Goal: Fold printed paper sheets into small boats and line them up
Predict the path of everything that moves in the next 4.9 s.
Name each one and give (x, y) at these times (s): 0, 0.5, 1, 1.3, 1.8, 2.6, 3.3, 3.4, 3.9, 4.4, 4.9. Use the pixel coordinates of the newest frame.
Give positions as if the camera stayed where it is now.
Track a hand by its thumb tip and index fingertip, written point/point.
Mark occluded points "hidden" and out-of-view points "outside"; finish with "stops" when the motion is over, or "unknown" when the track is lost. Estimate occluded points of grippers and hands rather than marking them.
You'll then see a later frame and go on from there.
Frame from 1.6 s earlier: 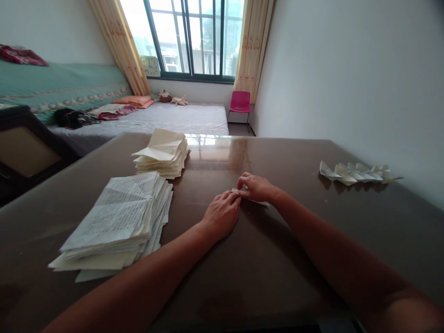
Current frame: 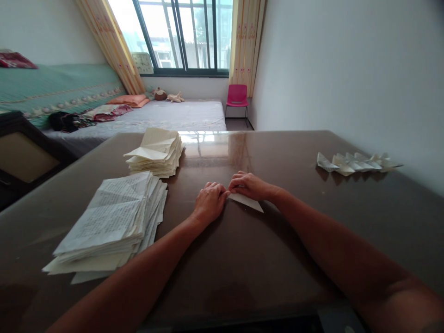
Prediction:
small folded paper sheet: (247, 201) (244, 199) (232, 187) (233, 187) (231, 187) (232, 186) (235, 193) (236, 193) (236, 196) stops
left hand: (229, 193)/(225, 197) (227, 191)/(225, 197) (222, 187)/(221, 197) (221, 188)/(219, 197) (221, 188)/(219, 196) (236, 194)/(229, 194) (226, 193)/(226, 185) (224, 193)/(227, 187) (225, 199)/(228, 195) (229, 207)/(242, 200) (230, 207)/(241, 204)
right hand: (231, 191)/(231, 194) (230, 188)/(230, 189) (236, 195)/(235, 191) (238, 192)/(236, 189) (239, 191)/(236, 189) (239, 189)/(235, 186) (244, 190)/(240, 180) (245, 190)/(241, 182) (248, 195)/(244, 193) (252, 195)/(244, 195) (251, 197)/(246, 188)

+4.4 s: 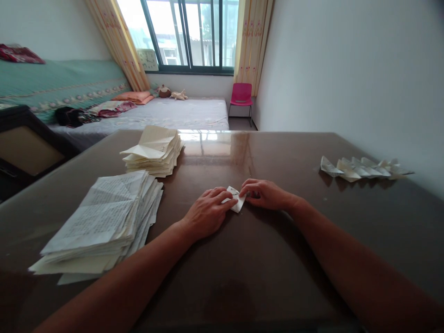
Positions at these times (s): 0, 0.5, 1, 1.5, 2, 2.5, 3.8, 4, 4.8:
small folded paper sheet: (236, 199) (236, 198) (238, 200) (238, 201) (237, 206) (236, 212) (236, 206) (236, 206) (240, 195)
left hand: (225, 211)/(239, 204) (226, 211)/(238, 208) (234, 205)/(239, 192) (235, 207)/(238, 194) (227, 193)/(227, 195) (232, 203)/(229, 198) (227, 196)/(228, 200) (228, 196)/(228, 200) (227, 197)/(236, 192)
right hand: (250, 199)/(241, 199) (249, 200)/(244, 191) (242, 193)/(246, 195) (246, 195)/(248, 198) (242, 194)/(241, 193) (236, 190)/(237, 194) (239, 193)/(240, 193) (237, 201)/(233, 193) (244, 189)/(246, 187)

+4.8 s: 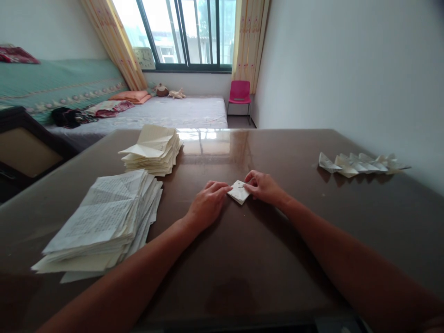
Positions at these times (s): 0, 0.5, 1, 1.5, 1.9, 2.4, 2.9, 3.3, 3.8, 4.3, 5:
left hand: (226, 195)/(235, 190) (235, 205)/(240, 197) (231, 203)/(238, 197) (235, 200)/(237, 195) (232, 199)/(235, 197) (230, 193)/(232, 193) (233, 199)/(236, 199) (232, 199)/(235, 199) (231, 199)/(235, 199) (232, 200)/(234, 199) (232, 195)/(233, 196)
right hand: (243, 187)/(245, 184) (242, 184)/(238, 184) (243, 197)/(241, 195) (248, 197)/(243, 194) (248, 196)/(243, 196) (246, 193)/(244, 194) (247, 194)/(237, 196) (246, 200)/(241, 200) (246, 201)/(241, 201) (240, 200)/(237, 196) (244, 193)/(242, 196)

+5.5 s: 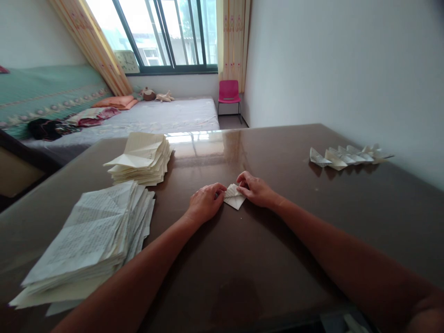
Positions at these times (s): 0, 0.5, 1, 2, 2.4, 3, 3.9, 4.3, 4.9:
left hand: (223, 194)/(225, 192) (227, 196)/(225, 195) (226, 192)/(221, 197) (230, 202)/(237, 197) (230, 206)/(237, 195) (223, 207)/(234, 195) (225, 208)/(233, 209) (232, 200)/(233, 187) (228, 194)/(227, 191)
right hand: (238, 189)/(237, 185) (236, 188)/(236, 188) (236, 187)/(234, 188) (238, 183)/(234, 185) (235, 209)/(229, 192) (229, 217)/(226, 189) (241, 197)/(246, 194) (239, 197)/(240, 195) (241, 194)/(242, 193)

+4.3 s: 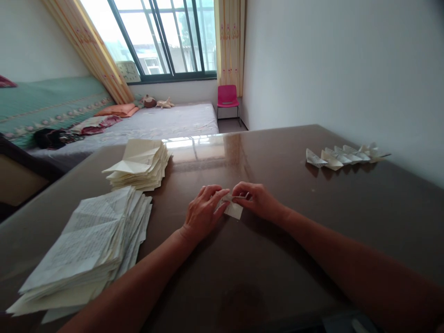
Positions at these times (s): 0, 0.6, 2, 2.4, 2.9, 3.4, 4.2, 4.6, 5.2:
small folded paper sheet: (233, 207) (231, 195) stops
left hand: (227, 203)/(228, 190) (223, 198)/(223, 194) (224, 199)/(229, 192) (222, 201)/(230, 196) (225, 208)/(231, 201) (213, 206)/(214, 210) (224, 210)/(233, 203) (224, 209)/(232, 205) (216, 204)/(225, 193)
right hand: (234, 200)/(235, 198) (236, 197)/(237, 196) (238, 196)/(239, 197) (239, 196)/(239, 197) (238, 196)/(239, 197) (239, 196)/(239, 197) (241, 203)/(239, 202) (243, 204)/(242, 205) (239, 199)/(238, 184)

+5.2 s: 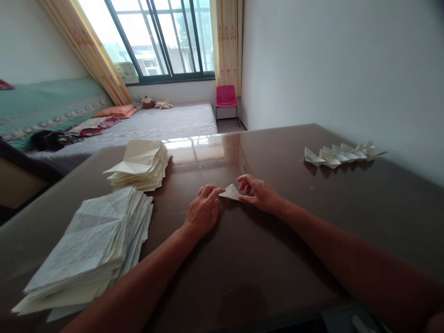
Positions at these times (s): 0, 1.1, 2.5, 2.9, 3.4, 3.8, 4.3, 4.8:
left hand: (217, 203)/(226, 192) (228, 198)/(227, 197) (226, 205)/(232, 188) (220, 201)/(228, 199) (222, 202)/(228, 198) (230, 196)/(229, 194) stops
right hand: (240, 198)/(238, 183) (236, 199)/(236, 202) (240, 202)/(237, 197) (236, 202)/(235, 189) (232, 200)/(233, 197) (231, 203)/(236, 199) (233, 195)/(236, 198) (233, 202)/(237, 203)

